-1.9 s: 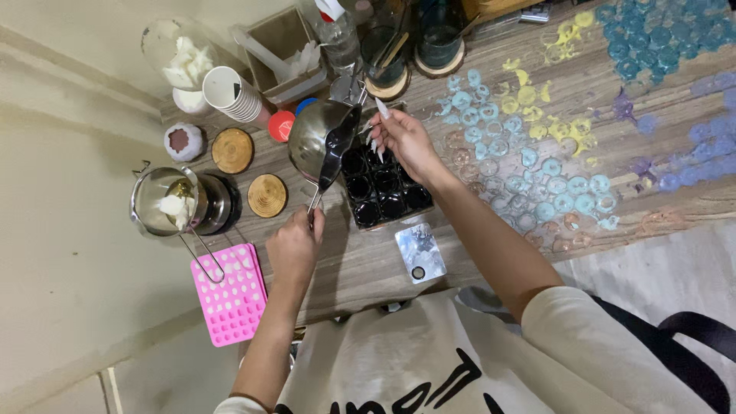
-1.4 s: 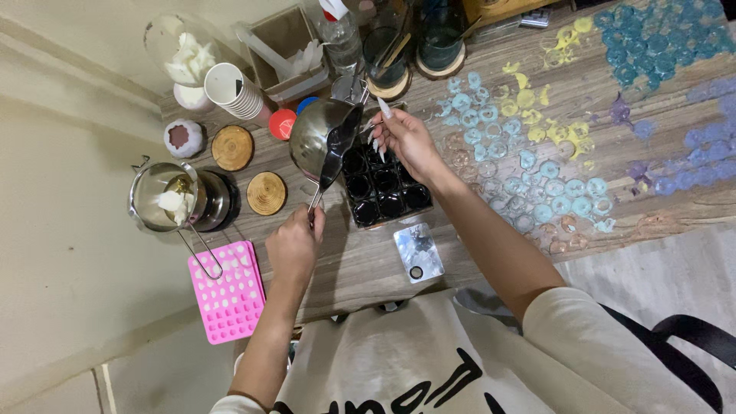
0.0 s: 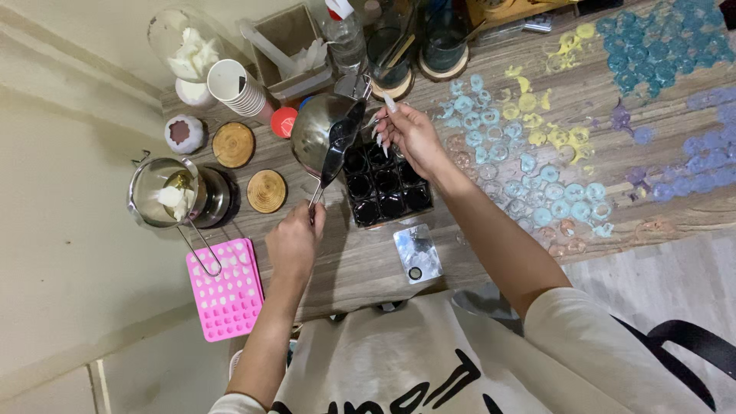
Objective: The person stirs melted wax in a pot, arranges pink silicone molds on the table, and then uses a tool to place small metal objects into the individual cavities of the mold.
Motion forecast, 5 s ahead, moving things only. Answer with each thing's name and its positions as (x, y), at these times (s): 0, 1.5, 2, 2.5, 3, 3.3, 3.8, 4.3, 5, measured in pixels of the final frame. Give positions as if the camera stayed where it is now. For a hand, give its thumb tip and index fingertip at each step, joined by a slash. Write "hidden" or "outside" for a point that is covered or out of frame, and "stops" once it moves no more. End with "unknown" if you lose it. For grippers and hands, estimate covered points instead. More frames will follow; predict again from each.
steel pouring pot with dark wax residue: (325, 136) (257, 185) (234, 254) (227, 270) (206, 276) (211, 281) stops
metal spoon: (369, 123) (378, 161) (374, 191) (287, 246) (259, 256) (259, 255) (252, 252) (244, 243) (249, 241)
pink silicone mold with white wax shapes: (224, 290) (224, 290) (224, 290) (224, 290) (224, 290) (224, 290) (234, 301) (225, 308) (240, 296)
left hand: (319, 205)/(309, 216) (304, 229)/(310, 241) (297, 277)/(305, 286) (302, 279)/(309, 292) (291, 281)/(298, 289) (254, 310)/(252, 300) (230, 317)/(190, 319) (215, 320)/(183, 323) (216, 309)/(213, 315)
right hand: (393, 107)/(380, 117) (425, 138)/(413, 143) (428, 168)/(420, 173) (340, 216)/(336, 219) (312, 228)/(310, 229) (316, 221)/(311, 221) (291, 211)/(295, 209) (274, 202)/(280, 197) (232, 100)/(233, 93)

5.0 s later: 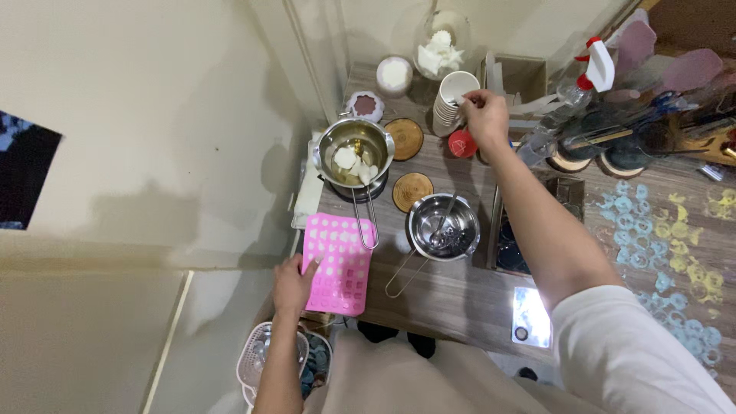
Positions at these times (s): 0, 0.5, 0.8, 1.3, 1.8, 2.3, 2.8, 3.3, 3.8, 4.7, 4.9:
steel pouring pot with dark wax residue: (443, 227) (443, 227) (443, 227) (443, 227) (443, 227) (443, 227) (443, 227) (443, 227) (464, 216) stops
pink silicone mold with white wax shapes: (336, 263) (335, 263) (337, 256) (342, 264) (341, 279) (322, 287) (312, 292) (321, 290) (346, 265) (356, 256) (357, 256)
empty pink silicone mold: hidden hidden hidden hidden (339, 266) (339, 266) (356, 266) (378, 264) (418, 277) (449, 288) (448, 290)
black tweezers: (473, 100) (502, 105) (499, 206) (481, 242) (478, 251) (435, 290) (410, 294) (389, 296) (437, 304) (500, 310) (504, 318)
left hand: (319, 263)/(305, 267) (315, 257)/(308, 256) (317, 259)/(317, 255) (330, 264)/(324, 263) (326, 276)/(327, 281) (308, 285)/(306, 281) (301, 288)/(301, 280) (307, 280)/(306, 276) (330, 254)/(331, 250) (346, 263)/(326, 238) (347, 263)/(325, 239)
right hand: (465, 104)/(467, 100) (541, 108)/(524, 107) (521, 214)/(513, 214) (505, 238)/(492, 246) (502, 249)/(486, 252) (456, 262)/(447, 274) (361, 305)/(373, 307) (381, 300)/(382, 292) (427, 309)/(433, 302) (484, 312)/(496, 308) (483, 322)/(489, 323)

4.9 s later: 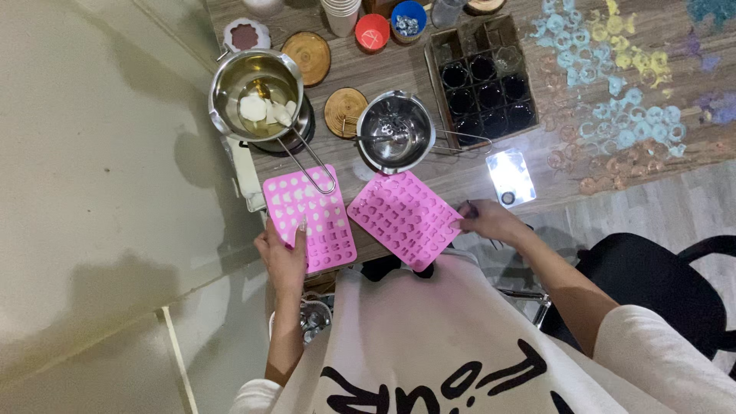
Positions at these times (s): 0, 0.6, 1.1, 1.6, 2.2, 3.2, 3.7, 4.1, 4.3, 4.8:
steel pouring pot with dark wax residue: (394, 132) (394, 132) (394, 132) (394, 132) (390, 142) (394, 177) (382, 189) (385, 191) (387, 193) (349, 200)
metal spoon: (379, 137) (379, 137) (379, 137) (379, 137) (379, 137) (397, 154) (388, 167) (392, 172) (393, 174) (352, 186)
empty pink silicone mold: (405, 219) (419, 206) (428, 198) (430, 204) (434, 219) stops
black tweezers: (474, 213) (492, 195) (507, 180) (481, 199) (563, 168) (455, 145) (429, 156) (428, 173) (420, 173) (473, 161)
left hand: (302, 231)/(269, 218) (369, 228)/(353, 215) (419, 206)/(384, 191) (401, 210)/(365, 213) (443, 160)/(452, 163) (425, 239)/(429, 255) (407, 251)/(406, 276) (409, 256)/(404, 282) (409, 259)/(404, 283) (378, 265)/(383, 283)
right hand: (455, 227)/(462, 224) (462, 199)/(475, 186) (499, 176)/(501, 176) (463, 198)/(461, 204) (578, 140)/(551, 152) (449, 141)/(452, 146) (420, 152)/(429, 152) (421, 166)/(430, 164) (410, 163)/(421, 166) (474, 154)/(475, 158)

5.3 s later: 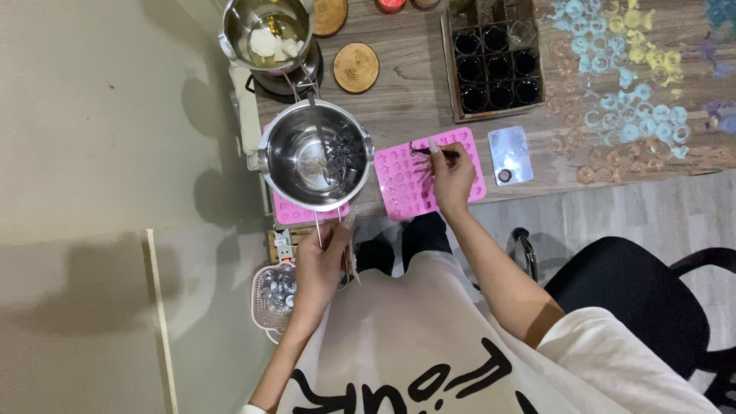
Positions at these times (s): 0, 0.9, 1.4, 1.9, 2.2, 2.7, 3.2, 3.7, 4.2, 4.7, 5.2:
steel pouring pot with dark wax residue: (315, 155) (325, 145) (355, 99) (450, 102) (456, 89) (448, 65) (425, 60) (410, 93) (386, 134) (372, 159) (398, 173)
metal spoon: (319, 133) (328, 122) (366, 79) (465, 87) (470, 81) (460, 58) (435, 49) (417, 82) (391, 112) (382, 138) (402, 167)
black tweezers: (437, 152) (475, 154) hidden hidden hidden hidden hidden hidden hidden (593, 168) (423, 151)
black office chair: (638, 299) (638, 299) (638, 299) (623, 319) (606, 343) (571, 307) (508, 306) (539, 276) (528, 261) (522, 262) (522, 262)
left hand: (346, 227)/(349, 249) (351, 220)/(356, 237) (374, 185)/(373, 204) (441, 176)/(431, 192) (443, 160)/(437, 173) (435, 142)/(430, 159) (428, 136)/(419, 155) (414, 167)/(413, 183) (409, 211)/(408, 228) (400, 227)/(402, 240) (409, 236)/(411, 256)
right hand: (435, 149)/(437, 153) (476, 151)/(474, 159) (529, 269)/(547, 266) (541, 390)/(556, 394) outside (492, 380)/(502, 380) (476, 360)/(495, 360) (610, 269)/(652, 272) (612, 283)/(647, 291) (611, 167)/(583, 146) (411, 161)/(410, 150)

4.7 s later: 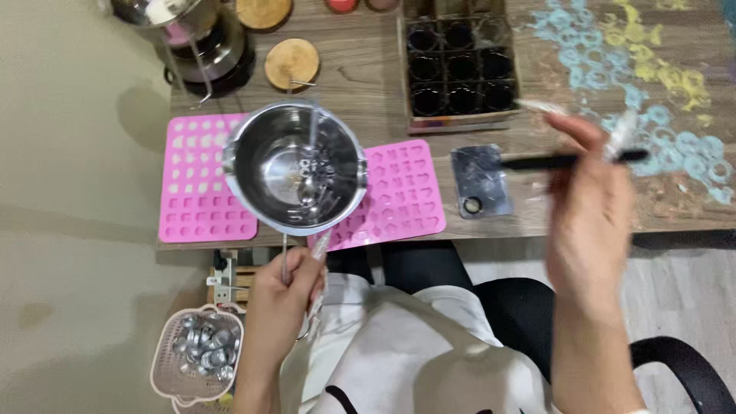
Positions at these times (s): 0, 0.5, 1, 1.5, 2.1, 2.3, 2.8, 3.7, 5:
steel pouring pot with dark wax residue: (296, 168) (314, 179) (307, 181) (307, 181) (307, 183) (300, 182) (283, 181) (239, 190) (243, 191)
metal spoon: (313, 145) (320, 176) (279, 190) (279, 192) (279, 192) (270, 191) (256, 192) (212, 202) (217, 204)
black tweezers: (572, 160) (335, 135) (359, 147) (363, 138) (361, 137) (372, 124) (365, 134) (383, 148) (376, 149)
small metal wick tab: hidden hidden hidden hidden (318, 173) (317, 166) (318, 178) (342, 176) (343, 171)
left hand: (319, 251)/(324, 272) (325, 261)/(329, 292) (321, 263)/(327, 292) (323, 263)/(328, 291) (321, 264)/(326, 295) (315, 265)/(321, 291) (300, 264)/(306, 292) (267, 268)/(276, 289) (269, 268)/(279, 287)
right hand: (596, 151)/(555, 133) (318, 147)/(320, 138) (350, 159)/(351, 149) (354, 147)/(358, 139) (352, 139)/(355, 140) (360, 126)/(369, 129) (358, 133)/(362, 140) (372, 145)/(384, 154) (366, 143)/(378, 157)

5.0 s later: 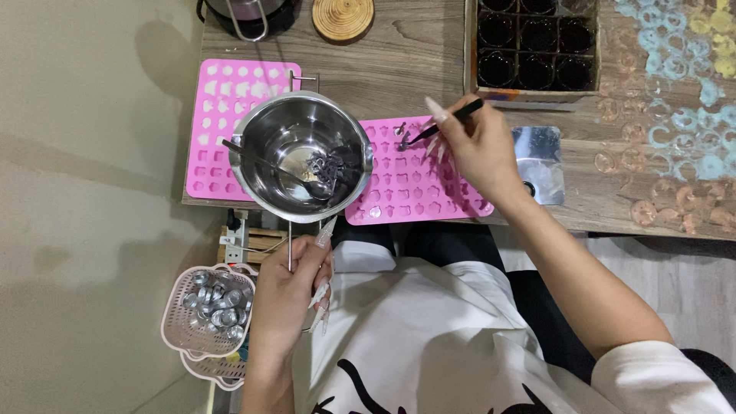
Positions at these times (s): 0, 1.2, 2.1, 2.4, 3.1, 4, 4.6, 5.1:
black tweezers: (444, 122) (438, 141) (438, 120) (444, 127) (450, 127) (445, 129) (438, 134) (430, 130)
right hand: (435, 114)/(444, 132) (432, 143)/(432, 135) (433, 118)/(437, 122) (440, 120)/(439, 127) (447, 122)/(449, 126) (440, 124)/(443, 131) (430, 131)/(436, 131) (422, 131)/(427, 129)

